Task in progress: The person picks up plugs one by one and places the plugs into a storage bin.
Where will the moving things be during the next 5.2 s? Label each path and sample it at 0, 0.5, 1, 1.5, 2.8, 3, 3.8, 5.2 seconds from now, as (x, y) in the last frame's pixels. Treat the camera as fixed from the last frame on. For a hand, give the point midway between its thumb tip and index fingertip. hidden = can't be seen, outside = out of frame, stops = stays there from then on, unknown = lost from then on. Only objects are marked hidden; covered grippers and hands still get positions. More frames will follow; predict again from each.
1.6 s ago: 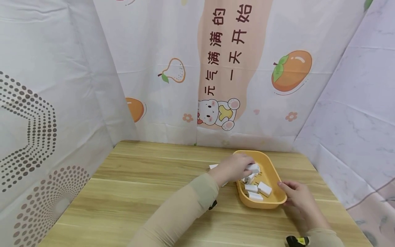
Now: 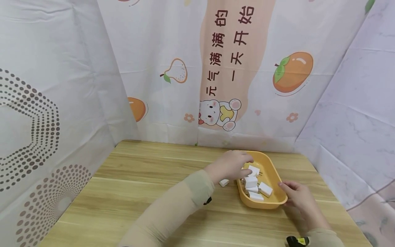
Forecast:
white plug adapter: (216, 168) (216, 168) (216, 168) (216, 168) (218, 168) (218, 168) (216, 167) (224, 161)
left hand: (257, 168) (237, 157) (227, 153) (224, 156) (218, 171) (217, 170) (215, 170) (227, 164)

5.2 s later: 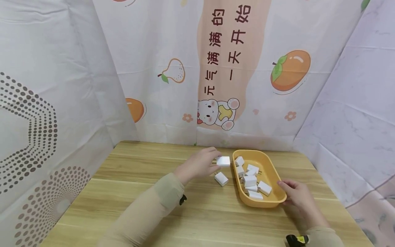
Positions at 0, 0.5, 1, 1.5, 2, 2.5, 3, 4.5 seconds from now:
white plug adapter: (223, 161) (236, 161) (244, 162) (245, 166) stops
left hand: (226, 163) (239, 163) (246, 164) (248, 165) (242, 161) (236, 157) (219, 156) (225, 180)

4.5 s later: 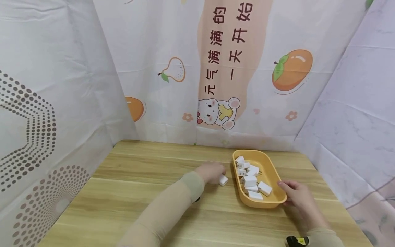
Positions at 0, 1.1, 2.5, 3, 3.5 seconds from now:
white plug adapter: (223, 180) (223, 172) (252, 174) (261, 179) (264, 187)
left hand: (225, 180) (226, 174) (257, 178) (265, 183) (265, 182)

